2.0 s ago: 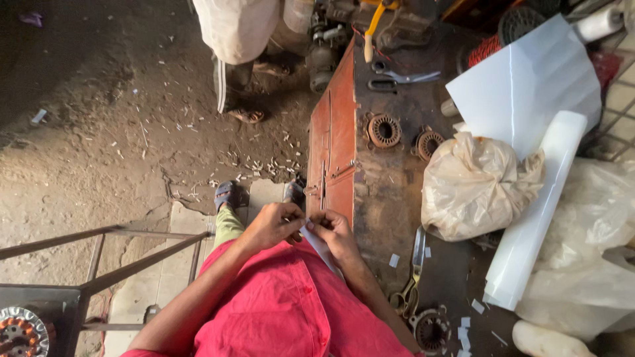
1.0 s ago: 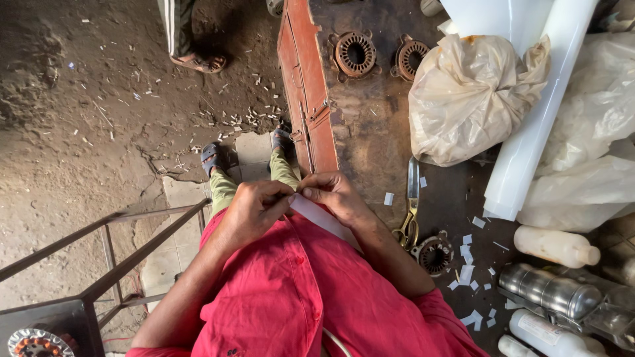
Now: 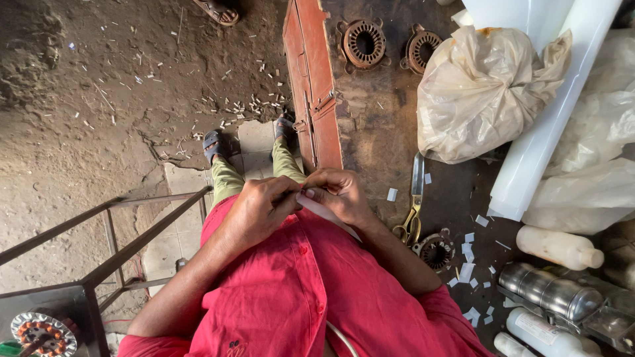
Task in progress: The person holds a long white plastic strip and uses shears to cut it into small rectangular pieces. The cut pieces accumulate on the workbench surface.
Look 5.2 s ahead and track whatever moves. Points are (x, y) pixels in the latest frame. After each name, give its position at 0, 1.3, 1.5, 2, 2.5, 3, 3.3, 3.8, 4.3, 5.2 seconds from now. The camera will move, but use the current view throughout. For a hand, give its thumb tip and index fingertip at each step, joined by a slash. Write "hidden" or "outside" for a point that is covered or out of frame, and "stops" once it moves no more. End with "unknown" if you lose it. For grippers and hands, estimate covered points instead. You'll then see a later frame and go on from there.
long white plastic strip: (335, 220) (337, 215) (336, 212) (323, 212) (327, 210) (299, 209) (324, 212) (314, 211) (316, 215) (307, 219)
left hand: (298, 197)/(297, 188) (293, 196)/(289, 192) (290, 194)/(288, 189) (288, 200)/(285, 196) (284, 195)/(282, 195) (275, 200)/(276, 194) (276, 199)/(274, 196) (273, 197)/(273, 193) (272, 202)/(271, 195) (273, 212)/(274, 206)
right hand: (308, 195)/(306, 190) (304, 195)/(298, 191) (301, 194)/(299, 191) (296, 201)/(294, 196) (293, 196)/(287, 193) (289, 199)/(287, 195) (290, 201)/(281, 196) (286, 198)/(282, 193) (286, 205)/(282, 200) (286, 212)/(282, 208)

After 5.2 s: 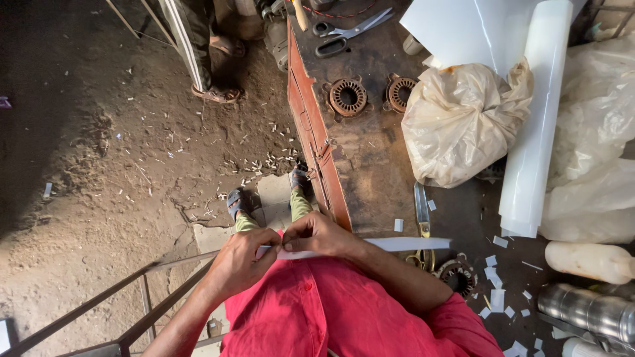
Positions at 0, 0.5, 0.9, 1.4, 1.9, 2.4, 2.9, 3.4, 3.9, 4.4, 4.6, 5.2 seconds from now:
long white plastic strip: (308, 255) (296, 256) (317, 254) (316, 256) (304, 262) (316, 262) (327, 262) (324, 258) (329, 253) (333, 248) (333, 247) (334, 243)
left hand: (275, 250)/(276, 245) (274, 248)/(273, 244) (275, 250)/(275, 246) (276, 252)/(277, 246) (265, 254)/(271, 248) (290, 269)/(289, 262) (297, 270)/(294, 264) (299, 267)/(298, 263) (305, 260)/(305, 252) (311, 257)/(310, 252) (309, 254)/(309, 249) (308, 251)/(308, 248)
right hand: (288, 251)/(284, 248) (288, 250)/(284, 247) (292, 250)/(289, 246) (293, 252)/(286, 248) (285, 258)/(281, 257) (303, 248)/(310, 254) (331, 237)/(322, 230) (333, 231)/(324, 225) (339, 224)/(329, 220) (343, 218)/(331, 214) stops

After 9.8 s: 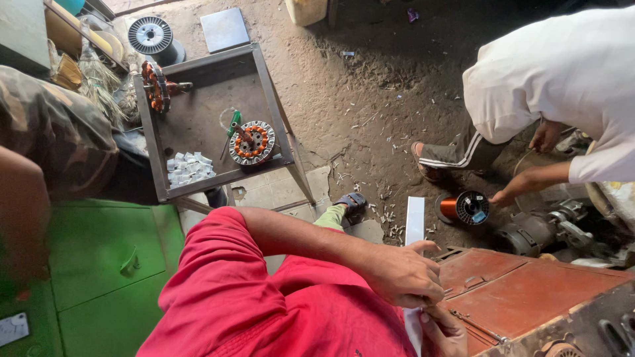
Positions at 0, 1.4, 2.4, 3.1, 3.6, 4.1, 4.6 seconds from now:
long white plastic strip: (412, 319) (381, 260) (396, 253) (397, 253) (394, 255) stops
left hand: (419, 306)/(423, 305) (388, 248)/(393, 245) (403, 245)/(409, 241) (405, 247)/(411, 243) (400, 249)/(406, 243) stops
right hand: (425, 319)/(426, 303) (383, 262)/(378, 259) (396, 255)/(393, 253) (396, 254)/(395, 254) (393, 257)/(393, 255) (393, 260)/(391, 259) (394, 263)/(393, 259)

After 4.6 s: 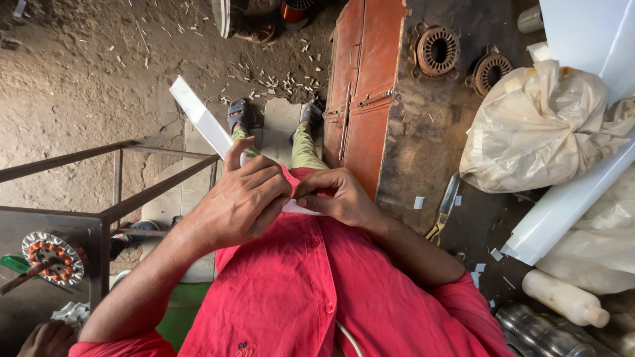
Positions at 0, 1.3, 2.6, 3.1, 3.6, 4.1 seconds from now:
long white plastic strip: (289, 206) (226, 146) (236, 148) (229, 148) (228, 147) (225, 142)

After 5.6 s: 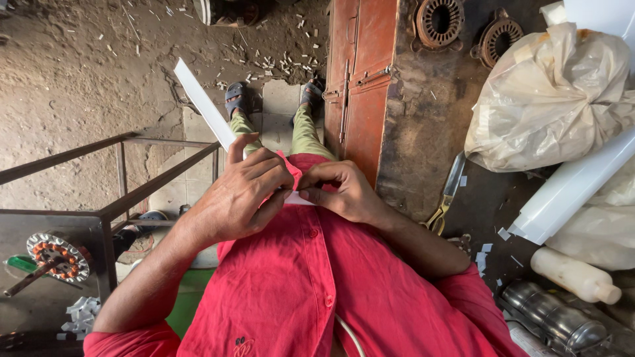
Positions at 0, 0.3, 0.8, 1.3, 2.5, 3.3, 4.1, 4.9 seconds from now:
long white plastic strip: (224, 136) (226, 130) (224, 131) (224, 131) (228, 130) (222, 123) stops
left hand: (286, 194)/(288, 186) (290, 194)/(292, 183) (287, 191)/(286, 183) (288, 196)/(290, 186) (294, 191)/(294, 182) (294, 187)/(296, 180) (290, 186)/(291, 179) (292, 182)/(293, 176)

